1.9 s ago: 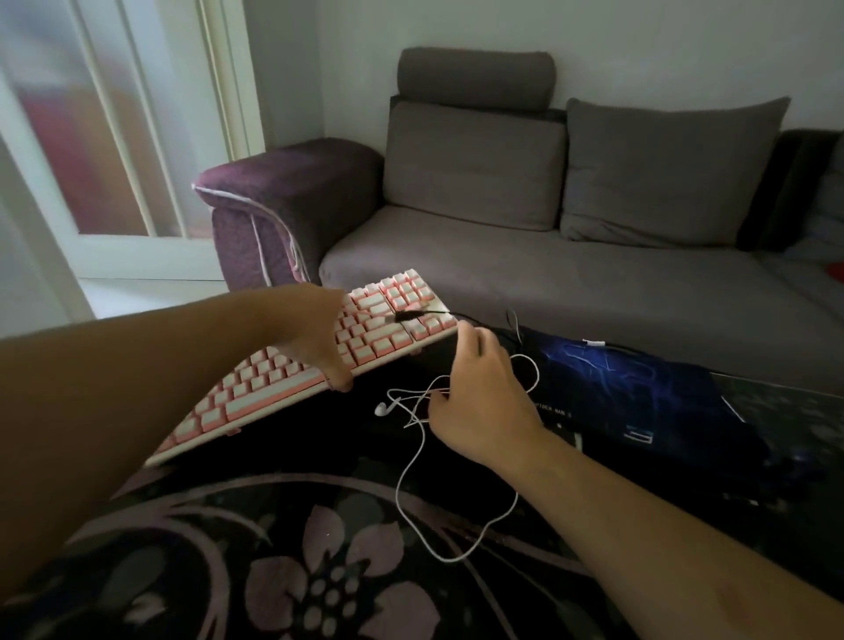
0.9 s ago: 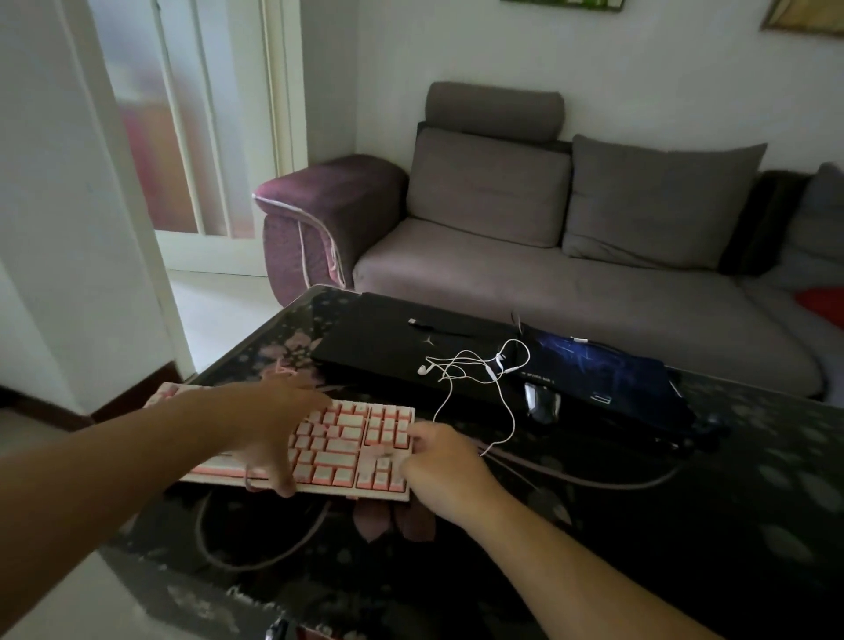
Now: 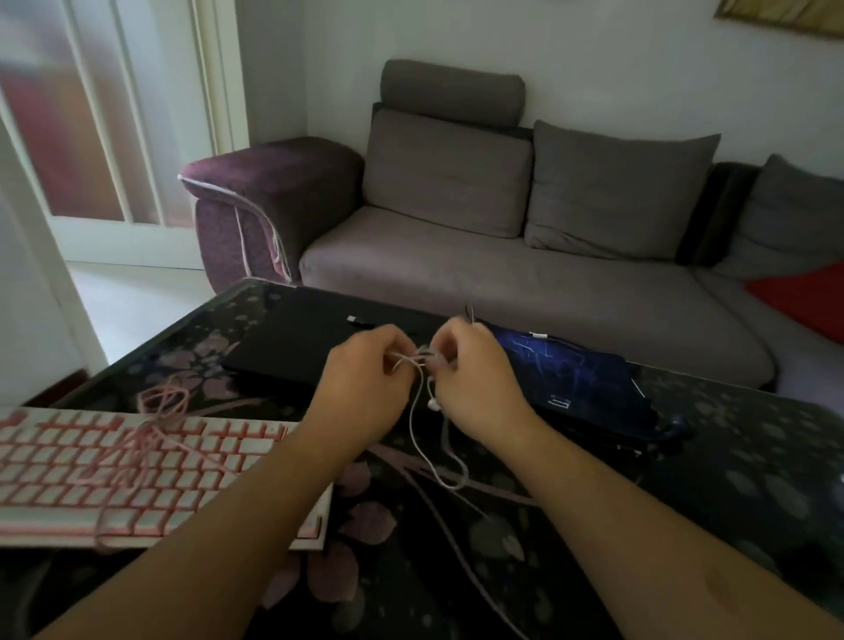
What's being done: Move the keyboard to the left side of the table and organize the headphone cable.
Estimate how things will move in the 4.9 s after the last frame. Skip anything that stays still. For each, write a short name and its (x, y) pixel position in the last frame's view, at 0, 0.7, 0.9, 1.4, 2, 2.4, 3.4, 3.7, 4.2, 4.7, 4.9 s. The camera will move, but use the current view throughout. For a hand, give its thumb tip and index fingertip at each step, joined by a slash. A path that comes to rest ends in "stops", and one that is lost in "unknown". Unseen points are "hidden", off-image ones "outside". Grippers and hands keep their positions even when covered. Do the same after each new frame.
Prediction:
white wired earphones: (422, 376) (268, 312) (250, 406) (247, 390) stops
black and silver wired mouse: (496, 406) (496, 406) (496, 406) (494, 402) (492, 397) (600, 543) (673, 575) (591, 506) stops
left hand: (411, 359)/(421, 358) (158, 253)/(190, 260) (186, 312)/(196, 321) (355, 460)/(362, 395) (485, 398)/(489, 417) (487, 376)/(501, 375) (495, 339)/(503, 340) (483, 288)/(499, 284) (515, 255)/(529, 263) (462, 293)/(472, 313) (450, 324)/(459, 318)
right hand: (429, 359)/(429, 346) (210, 310)/(208, 328) (186, 369)/(180, 386) (463, 402)/(479, 381) (486, 391)/(524, 381) (618, 569)/(613, 469) (694, 597)/(675, 489) (608, 517)/(591, 438) (491, 317)/(490, 314) (503, 305)/(492, 305) (513, 289)/(508, 292)

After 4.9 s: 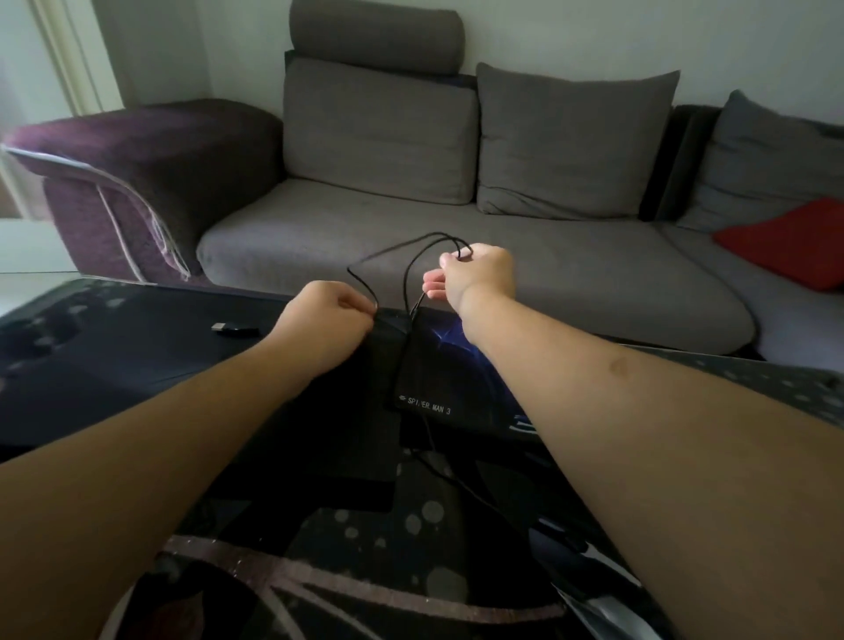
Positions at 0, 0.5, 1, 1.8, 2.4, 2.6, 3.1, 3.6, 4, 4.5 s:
black and silver wired mouse: (589, 581) (589, 581) (589, 581) (589, 581) (589, 581) (589, 581) outside outside outside outside
left hand: (364, 322)/(378, 311) (419, 352)/(426, 338) (405, 332)/(413, 313) (410, 336)/(416, 332) (531, 377)/(530, 379) (640, 197)/(647, 288) unknown
right hand: (453, 262)/(446, 267) (431, 341)/(422, 332) (446, 335)/(452, 347) (486, 294)/(473, 294) (566, 279)/(553, 280) (669, 345)/(645, 339) outside outside outside outside

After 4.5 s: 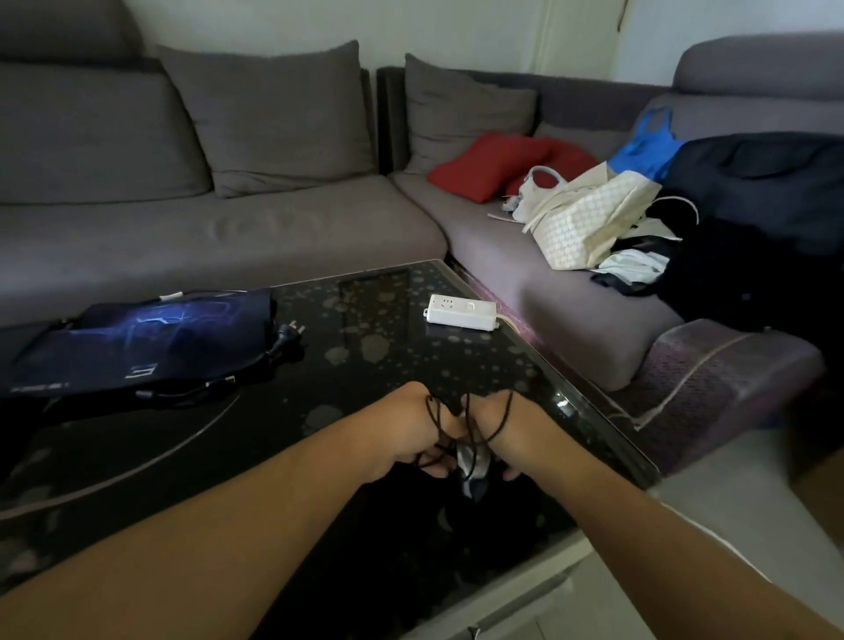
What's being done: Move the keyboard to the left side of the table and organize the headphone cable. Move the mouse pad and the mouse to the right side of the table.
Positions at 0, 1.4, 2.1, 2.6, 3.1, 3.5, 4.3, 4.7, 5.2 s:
black and silver wired mouse: (473, 462) hidden hidden (510, 456) stops
blue Spider-Man mouse pad: (152, 343) (150, 332) (205, 258) (361, 427) (382, 414) stops
black power adapter brick: hidden hidden (102, 352) (102, 352) (102, 352) (81, 347) (301, 279) (424, 348) (432, 346)
black power cord with plug: (175, 296) (175, 296) (175, 296) (175, 296) (175, 296) (175, 296) (196, 295) (222, 301) (222, 301)
left hand: (473, 433)/(470, 442) (81, 375)/(98, 333) (133, 258)/(181, 238) (201, 411)/(243, 375) (38, 427)/(81, 411) outside (273, 280)/(282, 292) (294, 361)/(305, 358) outside
right hand: (462, 397)/(461, 424) (163, 365)/(179, 319) (225, 255)/(207, 236) (405, 464)/(358, 406) (91, 437)/(94, 425) (54, 410)/(89, 342) (275, 312)/(310, 278) (383, 381)/(425, 351) outside

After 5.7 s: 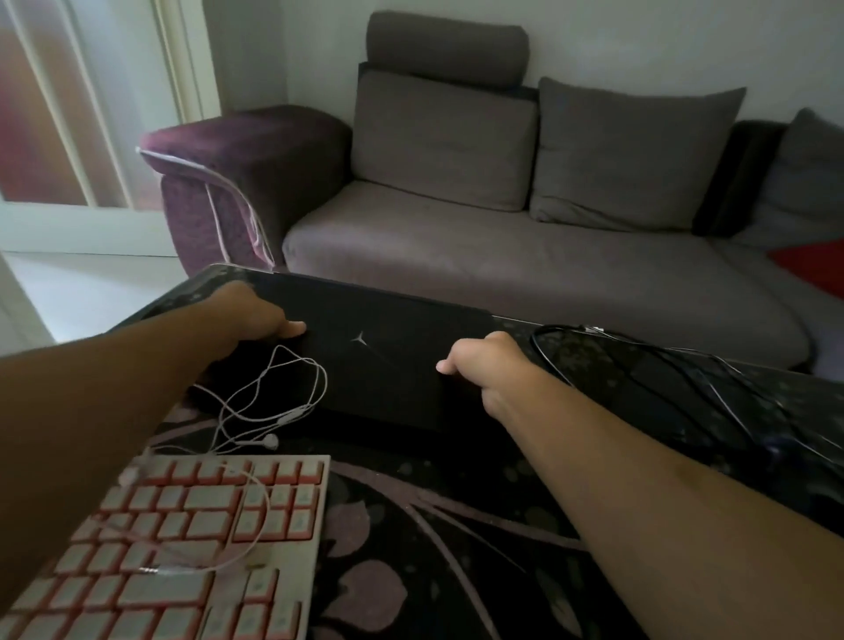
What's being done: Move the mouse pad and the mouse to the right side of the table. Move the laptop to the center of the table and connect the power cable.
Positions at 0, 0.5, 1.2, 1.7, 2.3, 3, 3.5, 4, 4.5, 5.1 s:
black laptop: (359, 350) (483, 293) (598, 524) (605, 557) (588, 468) (588, 477) (599, 494) (607, 499) (607, 502) (620, 513)
left hand: (306, 333)/(270, 319) (406, 279)/(376, 266) (494, 482)/(413, 448) (481, 503)/(408, 489) (475, 441)/(447, 435) (461, 456)/(422, 433) (452, 466)/(430, 455) (453, 467)/(428, 450) (438, 462)/(417, 447) (639, 455)/(653, 421)
right hand: (438, 367)/(463, 358) (609, 343)/(636, 294) (819, 588)/(826, 523) (820, 624)/(831, 550) (738, 498)/(766, 465) (760, 533)/(770, 507) (770, 536)/(783, 502) (782, 544)/(791, 506) (786, 553)/(791, 533) (773, 506)/(774, 497)

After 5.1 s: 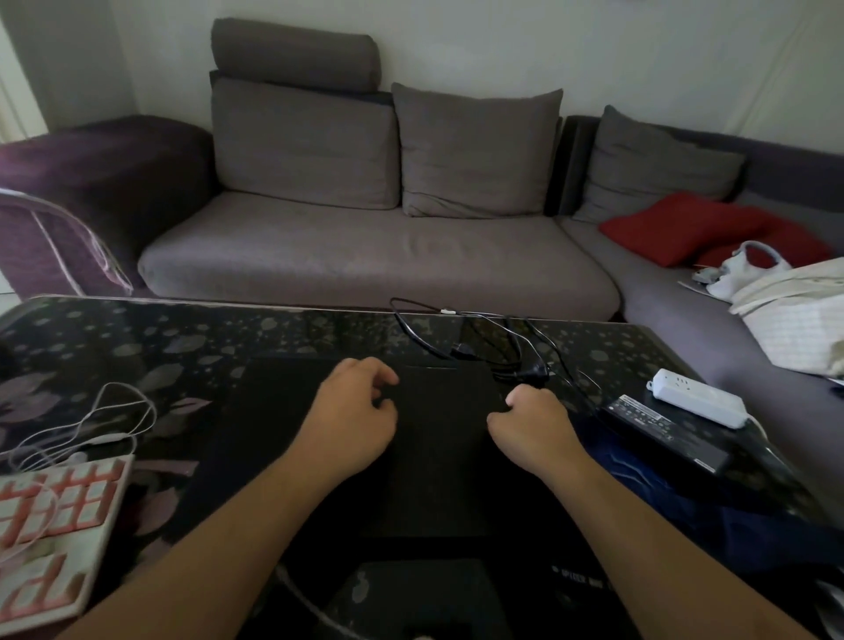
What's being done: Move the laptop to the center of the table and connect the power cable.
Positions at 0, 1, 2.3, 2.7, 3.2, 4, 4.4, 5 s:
black power adapter brick: (665, 434) (665, 434) (669, 430) (686, 349) (609, 354) (523, 354) (506, 375) (497, 405)
black power cord with plug: (452, 323) (472, 254) (469, 313) (476, 298) (455, 272) (409, 281) (399, 276) (414, 289)
left hand: (394, 401)/(404, 374) (497, 284)/(526, 266) (582, 413)/(588, 440) (540, 361)/(565, 374) (493, 352)/(540, 319) (439, 376)/(484, 337) (423, 371)/(450, 337) (419, 437)/(445, 402)
right hand: (496, 419)/(502, 413) (487, 308)/(462, 281) (652, 460)/(700, 435) (662, 363)/(723, 349) (537, 382)/(630, 335) (456, 389)/(534, 332) (458, 415)/(521, 361) (455, 458)/(486, 397)

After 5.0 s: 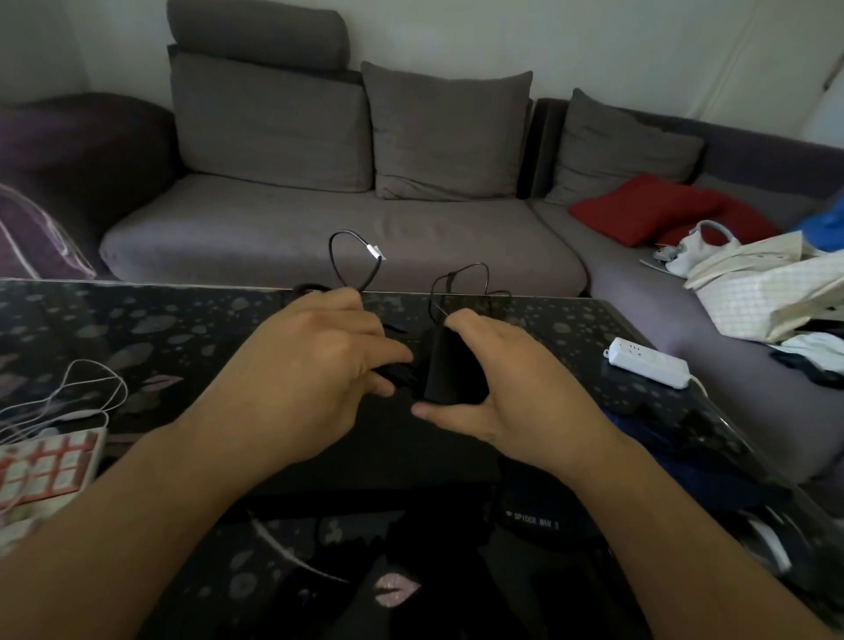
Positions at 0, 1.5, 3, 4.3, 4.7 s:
black power adapter brick: (452, 366) (415, 424) (445, 380) (507, 304) (506, 319)
black power cord with plug: (372, 259) (377, 269) (391, 260) (412, 263) (406, 263)
left hand: (379, 397)/(402, 363) (432, 391)/(426, 400) (423, 362)/(420, 373) (492, 327)/(472, 303) (487, 339)/(475, 306)
right hand: (413, 414)/(442, 358) (393, 459)/(401, 377) (606, 366)/(604, 352) (538, 323)/(527, 324) (550, 339)/(535, 337)

